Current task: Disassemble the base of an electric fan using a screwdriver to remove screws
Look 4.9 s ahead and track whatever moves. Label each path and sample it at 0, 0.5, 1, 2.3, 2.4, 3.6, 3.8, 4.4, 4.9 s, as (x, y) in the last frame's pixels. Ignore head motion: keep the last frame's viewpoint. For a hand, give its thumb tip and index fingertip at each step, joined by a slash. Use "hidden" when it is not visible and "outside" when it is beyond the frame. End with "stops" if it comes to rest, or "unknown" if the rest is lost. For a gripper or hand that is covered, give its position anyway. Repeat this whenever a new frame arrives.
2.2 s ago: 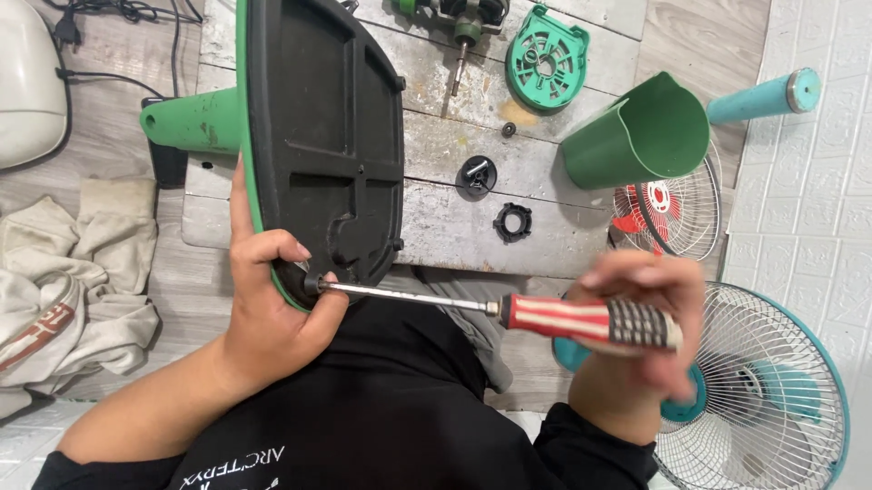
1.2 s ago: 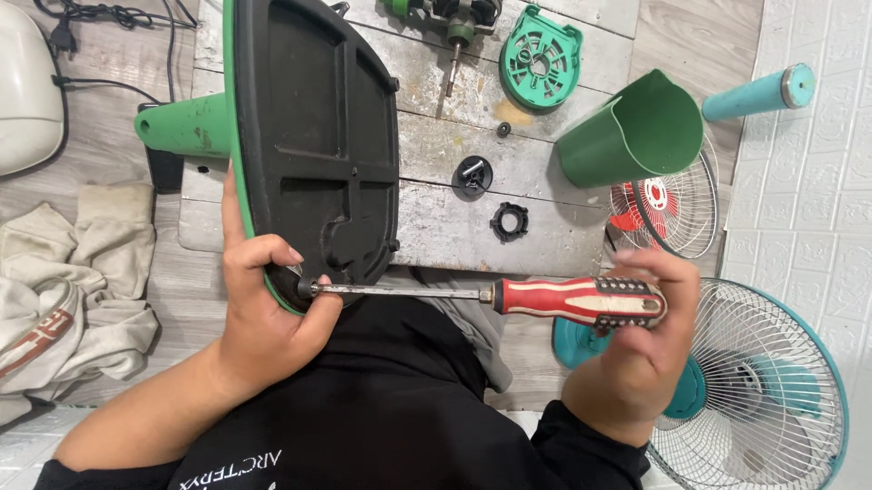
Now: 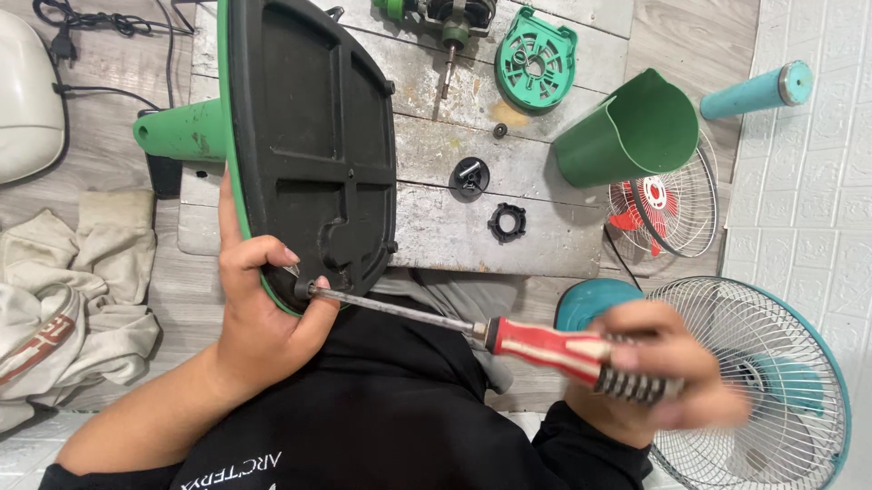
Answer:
screwdriver with stars-and-stripes handle: (500, 336) (498, 327) (501, 304) (501, 309) (503, 295) (498, 336) (505, 310) (499, 332) (503, 323)
right hand: (578, 385)/(641, 399) (600, 392)/(608, 373) (638, 362)/(613, 275) (641, 391)/(663, 304) (641, 347)/(640, 271) (597, 403)/(616, 409) (586, 404)/(652, 329) (648, 379)/(603, 356) (585, 379)/(623, 375)

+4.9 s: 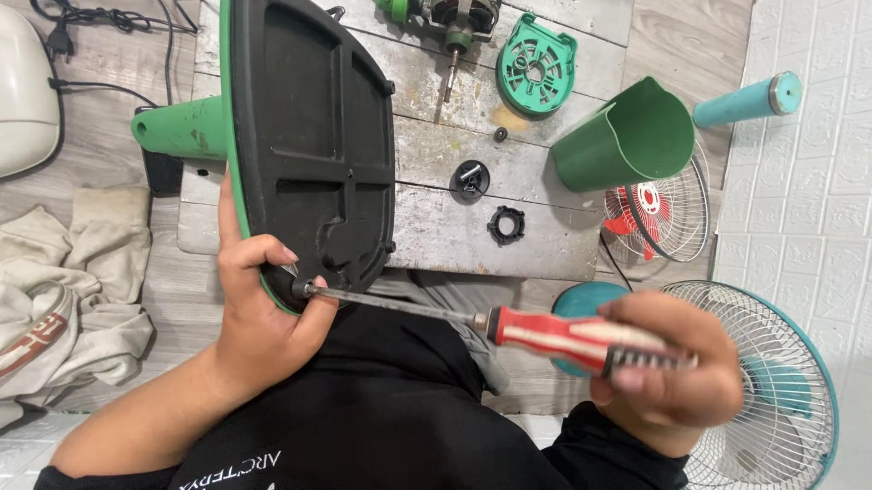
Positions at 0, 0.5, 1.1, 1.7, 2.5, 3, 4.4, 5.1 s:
screwdriver with stars-and-stripes handle: (503, 325) (508, 297) (509, 310) (506, 327) (513, 307) (509, 280) (509, 323) (506, 313)
right hand: (583, 381)/(620, 377) (611, 338)/(651, 270) (581, 379)/(661, 324) (583, 379)/(648, 397) (702, 425)/(698, 377) (657, 277)/(631, 235) (601, 394)/(701, 378) (622, 360)/(636, 298)

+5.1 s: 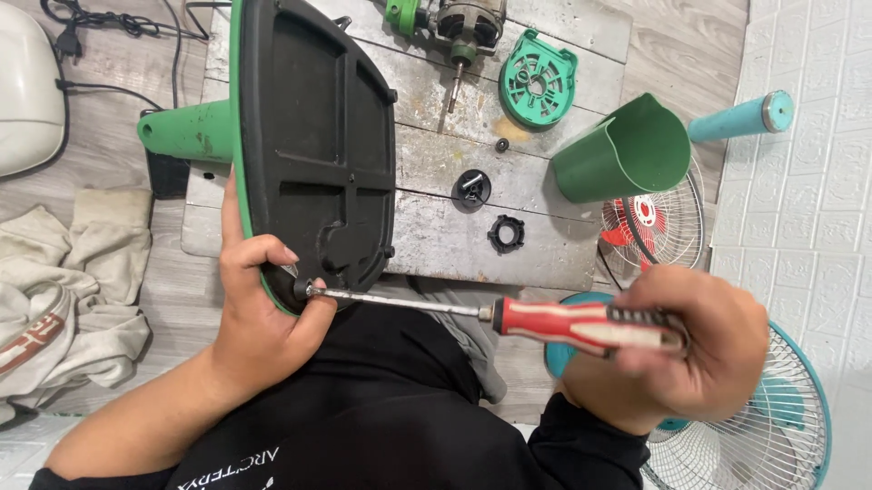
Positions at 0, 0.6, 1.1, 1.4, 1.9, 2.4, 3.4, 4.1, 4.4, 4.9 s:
screwdriver with stars-and-stripes handle: (507, 317) (510, 317) (506, 331) (509, 317) (512, 323) (507, 343) (506, 345) (514, 318) (507, 335) (515, 307)
right hand: (621, 364)/(634, 304) (622, 397)/(667, 329) (656, 415)/(675, 421) (630, 396)/(649, 333) (646, 435)/(658, 322) (593, 415)/(650, 408) (567, 388)/(613, 431) (650, 374)/(660, 307) (580, 392)/(635, 407) (647, 330)/(706, 294)

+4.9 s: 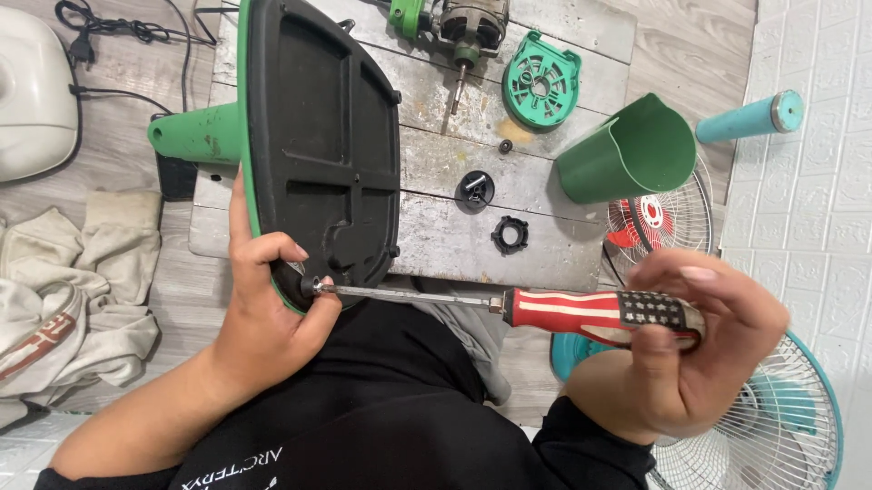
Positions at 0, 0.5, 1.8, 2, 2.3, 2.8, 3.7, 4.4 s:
screwdriver with stars-and-stripes handle: (518, 306) (550, 323) (540, 322) (557, 320) (569, 302) (603, 289) (582, 238) (575, 222)
small silver screw: (317, 286) (323, 283) (320, 283) (321, 282) (320, 279) (338, 270) (369, 254) hidden
left hand: (327, 286)/(294, 254) (336, 296)/(313, 253) (326, 299)/(321, 277) (328, 298)/(322, 277) (326, 291)/(317, 267) (345, 276)/(356, 257) (348, 272)/(352, 257) (353, 271)/(358, 255)
right hand: (650, 329)/(709, 292) (598, 404)/(692, 313) (599, 370)/(671, 356) (631, 376)/(701, 361) (643, 344)/(698, 338) (661, 325)/(695, 319) (605, 262)/(620, 274) (440, 268)/(448, 249)

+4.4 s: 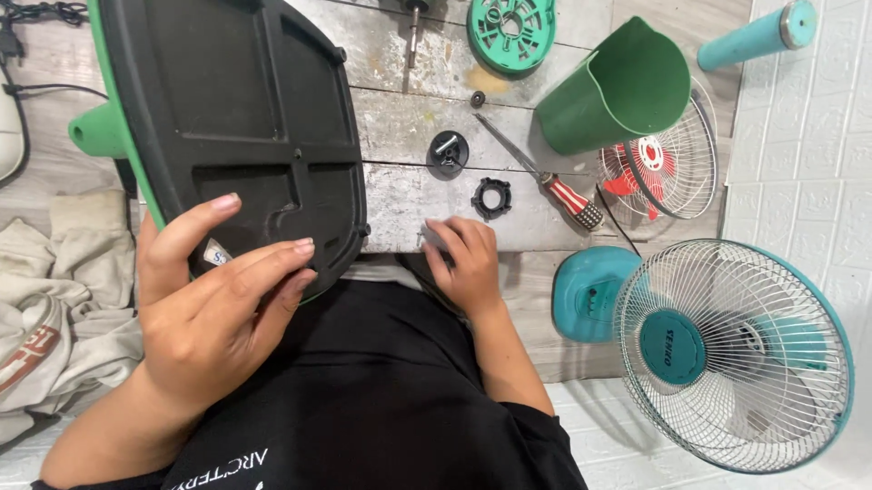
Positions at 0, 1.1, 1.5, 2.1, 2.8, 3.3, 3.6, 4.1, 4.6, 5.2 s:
small black rubber foot: hidden (307, 276) (306, 277) (303, 281) (285, 284) (300, 287) (309, 289) (308, 294) (309, 293) (315, 307)
left hand: (304, 265)/(304, 248) (320, 280)/(302, 263) (319, 277)/(299, 263) (320, 289)/(299, 267) (299, 287)/(285, 267) (292, 289)/(286, 280) (300, 292)/(298, 289) (293, 294)/(293, 297) (296, 291)/(295, 294) (299, 300)/(301, 304)
right hand: (424, 245)/(429, 225) (407, 270)/(404, 270) (402, 270)/(399, 256) (404, 259)/(403, 254) (415, 274)/(415, 270) (441, 284)/(427, 265) (450, 285)/(435, 263) (443, 284)/(449, 268) (453, 291)/(453, 284) (433, 309)/(436, 298)

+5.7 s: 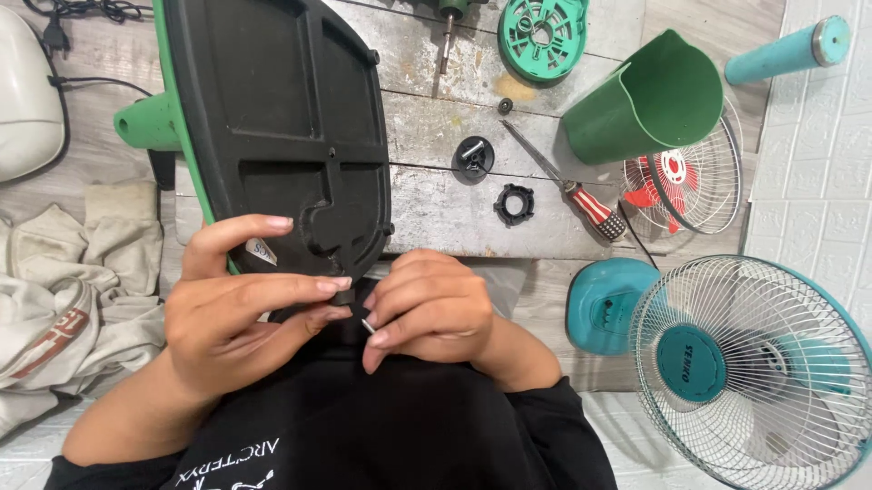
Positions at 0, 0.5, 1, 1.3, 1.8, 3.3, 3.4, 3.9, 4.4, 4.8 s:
small silver screw: (368, 325) (344, 315) hidden hidden hidden (342, 302) (338, 304) (340, 295) (341, 291) (494, 173)
left hand: (336, 308)/(326, 290) (334, 317)/(327, 302) (328, 294)/(332, 285) (321, 293)/(338, 284) (323, 306)/(343, 299) (317, 311)/(325, 313) (316, 311)/(324, 312) (320, 314)/(330, 310) (322, 310)/(335, 300) (318, 288)/(345, 278)
right hand: (363, 363)/(378, 342) (339, 348)/(356, 326) (336, 324)/(353, 302) (332, 317)/(358, 300) (335, 313)/(357, 289) (353, 303)/(355, 283) (343, 307)/(350, 292) (343, 290)/(349, 287) (347, 284)/(353, 281) (502, 176)/(510, 169)

